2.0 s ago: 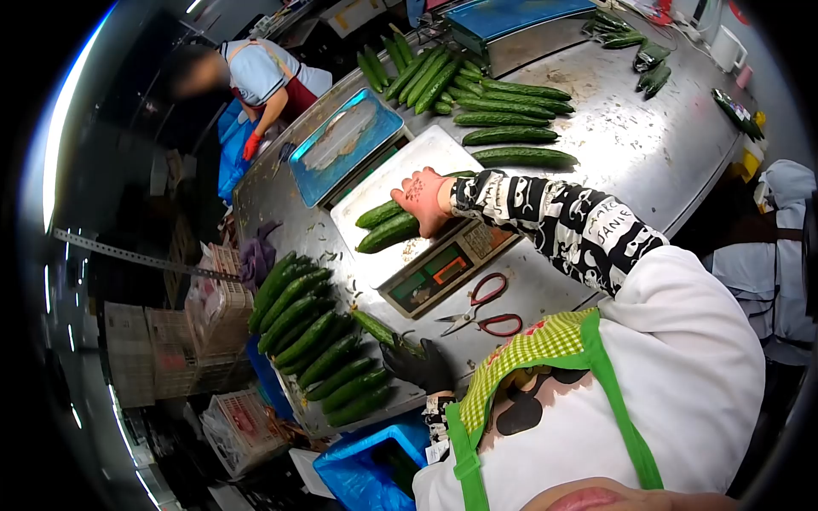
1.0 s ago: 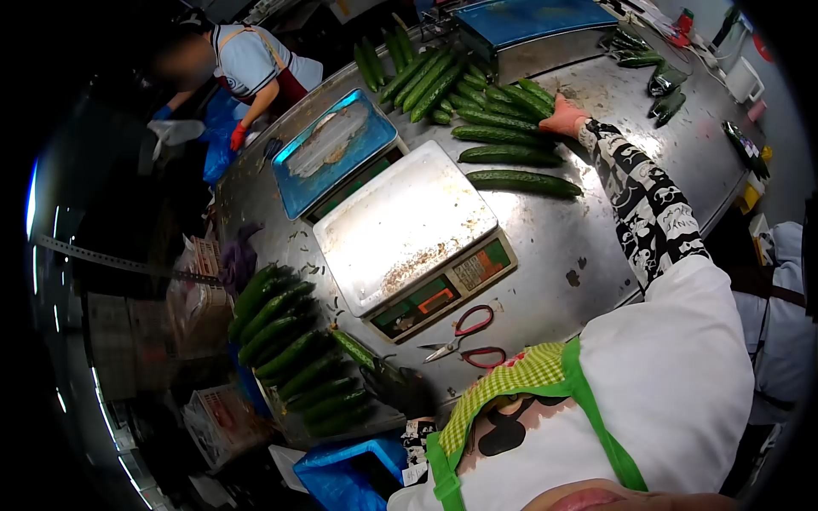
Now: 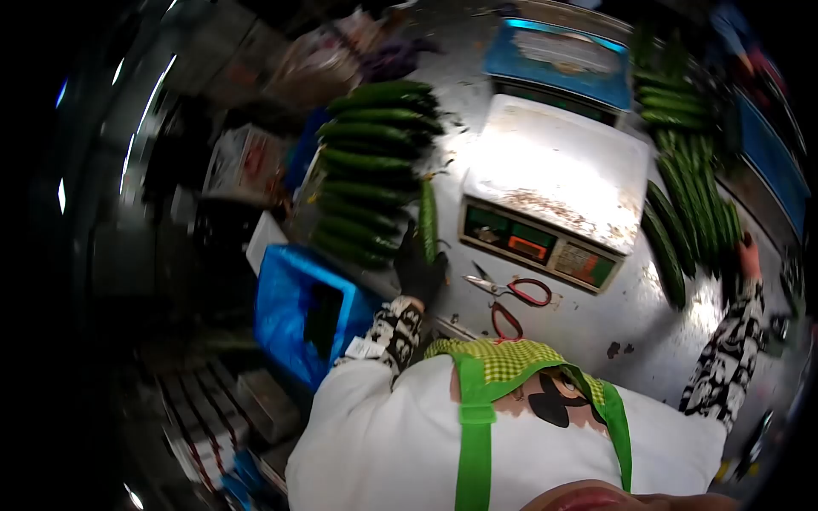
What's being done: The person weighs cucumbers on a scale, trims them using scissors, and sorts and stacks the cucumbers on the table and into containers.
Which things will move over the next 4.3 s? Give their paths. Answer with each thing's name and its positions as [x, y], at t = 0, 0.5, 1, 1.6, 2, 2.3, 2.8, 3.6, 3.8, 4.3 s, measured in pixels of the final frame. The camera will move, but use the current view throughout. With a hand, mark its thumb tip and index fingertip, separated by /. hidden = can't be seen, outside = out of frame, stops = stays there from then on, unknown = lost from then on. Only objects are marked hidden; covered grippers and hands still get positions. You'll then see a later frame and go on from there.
pair of green cucumbers: [731, 240] [725, 277] stops
green cucumber: [428, 224] [431, 254] [428, 295] [417, 291] [409, 257] [459, 216] [547, 180] [558, 186] stops
green cucumber: hidden hidden hidden hidden hidden hidden hidden [430, 231] [440, 250] [467, 254]
left hand: [443, 257]/[413, 223] [422, 287]/[421, 246] [409, 321]/[427, 280] [396, 326]/[410, 285] [405, 288]/[404, 247] [418, 237]/[406, 207] [377, 201]/[374, 174] [416, 266]/[389, 226] [376, 228]/[367, 202] [395, 223]/[394, 216]
right hand: [738, 240]/[740, 226] [504, 298]/[505, 261] [445, 243]/[443, 239] [445, 246]/[445, 240] [422, 305]/[443, 250] [485, 271]/[489, 227] [572, 220]/[580, 179] [444, 285]/[457, 266] [453, 306]/[466, 268] [486, 304]/[494, 268]

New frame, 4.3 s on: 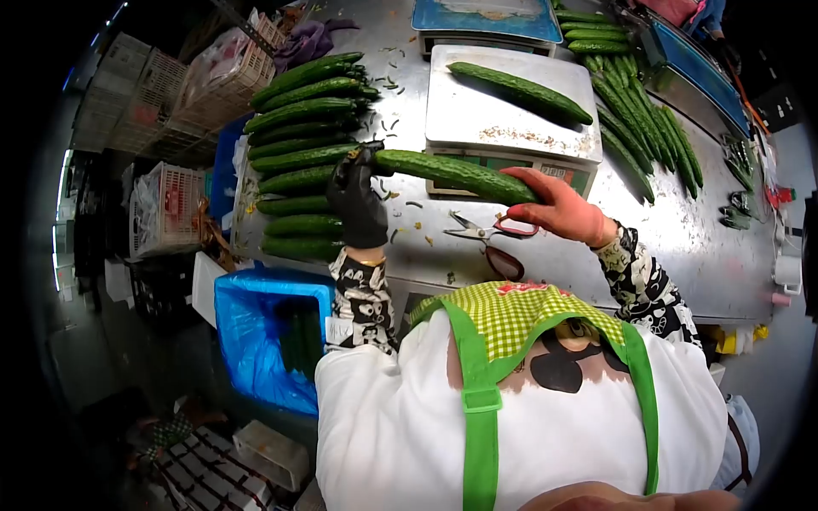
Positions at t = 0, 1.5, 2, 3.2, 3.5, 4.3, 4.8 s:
green cucumber: [458, 174] [510, 113] stops
green cucumber: hidden hidden hidden hidden hidden [498, 146] [542, 70]
left hand: [368, 161]/[364, 153] [330, 131]/[330, 123] [342, 122]/[341, 124] [320, 82]/[319, 64] [230, 99]/[225, 90] [422, 117]/[435, 107] [412, 130]/[409, 118]
right hand: [511, 210]/[500, 174] [550, 219]/[556, 199] [538, 225]/[539, 206] [542, 238]/[546, 222] [537, 243]/[539, 223] [529, 184]/[534, 136] [553, 85]/[554, 69]

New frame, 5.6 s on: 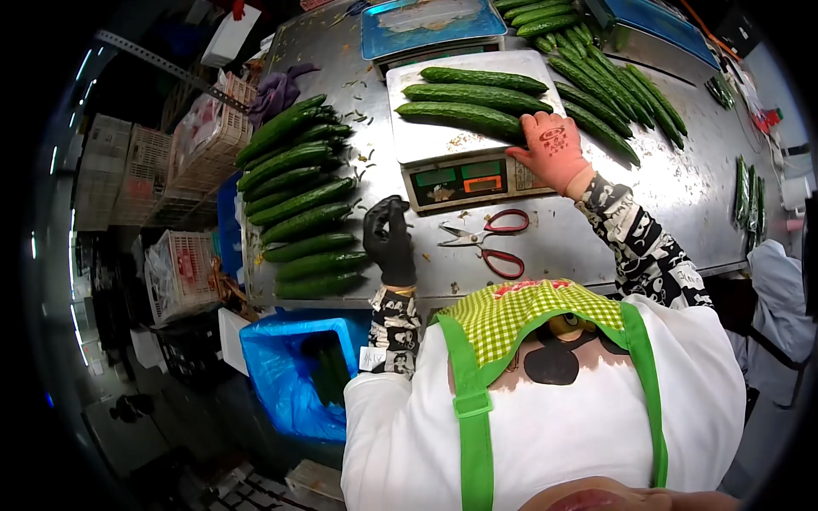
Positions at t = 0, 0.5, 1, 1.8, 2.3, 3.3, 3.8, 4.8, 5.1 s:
green cucumber: [478, 97] [478, 97] [476, 97] [497, 108] [649, 138] [647, 18] [636, 8] hidden hidden
green cucumber: [469, 119] [404, 241] [401, 258] [397, 263] [392, 265] [464, 284] [470, 281] [525, 244] [539, 209]
green cucumber: [484, 79] [484, 79] [476, 79] [511, 88] [665, 133] [656, 9] outside hidden hidden
left hand: [395, 207]/[394, 203] [390, 225]/[386, 207] [392, 244]/[396, 238] [389, 246]/[396, 238] [379, 239]/[385, 232] [464, 255]/[465, 251] [459, 266]/[461, 261] [439, 250]/[441, 227] [360, 274]/[318, 274]
right hand: [510, 145]/[528, 128] [477, 279]/[474, 254] [493, 111]/[494, 49] [521, 123]/[520, 78] [664, 167]/[674, 137] [672, 34]/[661, 3] [639, 15]/outside [575, 261]/[566, 255] [574, 260]/[561, 243]

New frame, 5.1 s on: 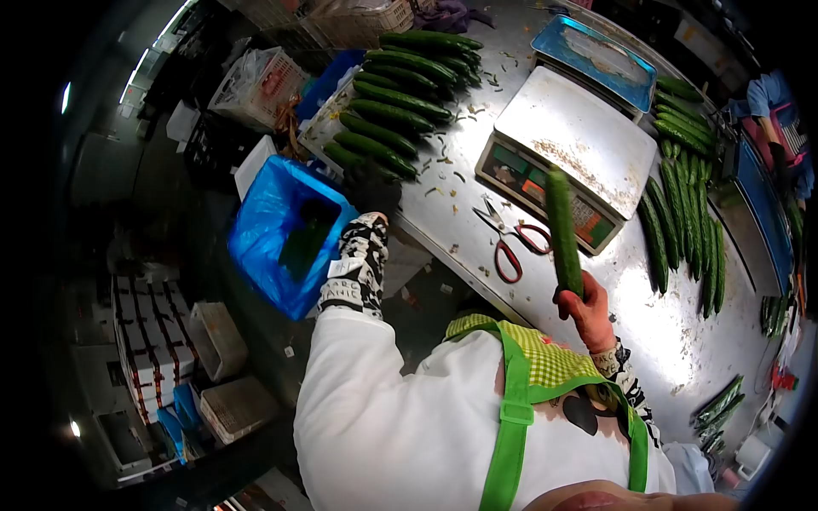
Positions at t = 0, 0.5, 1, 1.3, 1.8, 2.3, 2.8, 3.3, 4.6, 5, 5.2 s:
green cucumber: [564, 236] [566, 215] [563, 226] [575, 229] [579, 247] [641, 305] [645, 299] [711, 292] [729, 285] [733, 277] [727, 265]
green cucumber: [358, 165] [362, 165] [436, 217] [438, 223] [570, 287] [624, 327] [630, 307] [696, 297] [713, 293] [720, 277] [716, 271]
left hand: [398, 182]/[370, 156] [397, 180]/[389, 163] [451, 248]/[466, 218] [436, 228]/[450, 207] [581, 283]/[585, 275] [622, 329]/[659, 320] [631, 320]/[667, 303] [652, 257]/[665, 235] [663, 244]/[660, 252] [579, 280]/[577, 253] [580, 268]/[583, 231]
right hand: [558, 294]/[558, 277] [564, 261]/[563, 252] [577, 261]/[565, 259] [581, 267]/[574, 259] [597, 292]/[585, 275] [629, 359]/[634, 326] [631, 339]/[659, 313] [690, 336]/[706, 312] [710, 327]/[734, 307] [722, 297]/[734, 286] [723, 284]/[730, 279]

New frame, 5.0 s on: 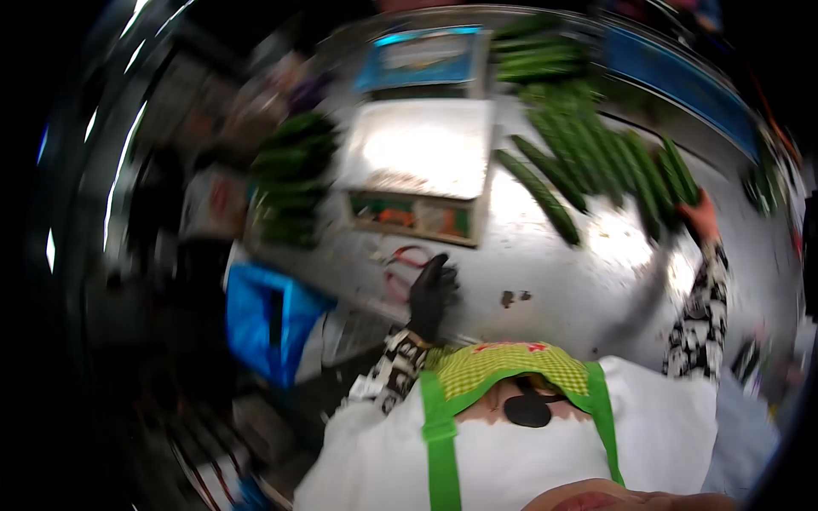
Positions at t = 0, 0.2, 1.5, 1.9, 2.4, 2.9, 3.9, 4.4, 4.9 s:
green cucumber: hidden hidden [262, 165] [258, 219] [386, 178] [497, 211] [396, 141] [392, 140] [382, 136]
green cucumber: hidden hidden hidden hidden hidden hidden [402, 168] [389, 166] [385, 163]
left hand: [450, 278]/[443, 254] [435, 269]/[410, 238] [268, 153]/[266, 145] [272, 220]/[269, 204] [303, 170]/[301, 141] [285, 141]/[287, 122] [376, 172]/[360, 137] [335, 170]/[313, 147] [330, 209]/[320, 211]
right hand: [679, 205]/[693, 184] [679, 189]/[687, 180] [494, 263]/[505, 246] [314, 231]/[313, 230] [382, 229]/[394, 201] [484, 268]/[516, 247] [408, 134]/[420, 127] [422, 134]/[444, 113] [397, 174]/[398, 112]

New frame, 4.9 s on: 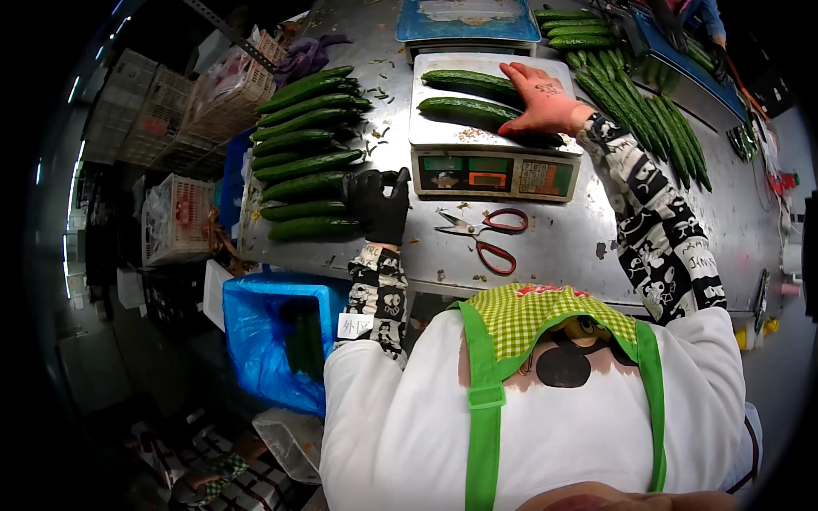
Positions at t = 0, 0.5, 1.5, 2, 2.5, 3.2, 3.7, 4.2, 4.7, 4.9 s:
green cucumber: [486, 86] [485, 88] [615, 141] [700, 170] [693, 55] [669, 38] [693, 53] [693, 53] [693, 53] hidden
green cucumber: [489, 116] [486, 105] [607, 157] [697, 177] [696, 66] [669, 45] [690, 59] [690, 59] [690, 59] hidden
left hand: [405, 176]/[389, 179] [451, 147]/[435, 133] [443, 252]/[425, 242] [435, 248]/[412, 241] [426, 252]/[407, 246] [435, 251]/[412, 241] [436, 251]/[428, 260] [346, 245]/[300, 220] [332, 245]/[304, 213] [327, 243]/[308, 215]
right hand: [506, 128]/[503, 62] [499, 118]/[495, 77] [613, 182]/[620, 139] [702, 203]/[716, 178] [712, 91]/[713, 62] [695, 54]/[689, 34] [627, 88]/[612, 60] [400, 231]/[389, 210] [358, 242]/[368, 232] [347, 216]/[348, 198]

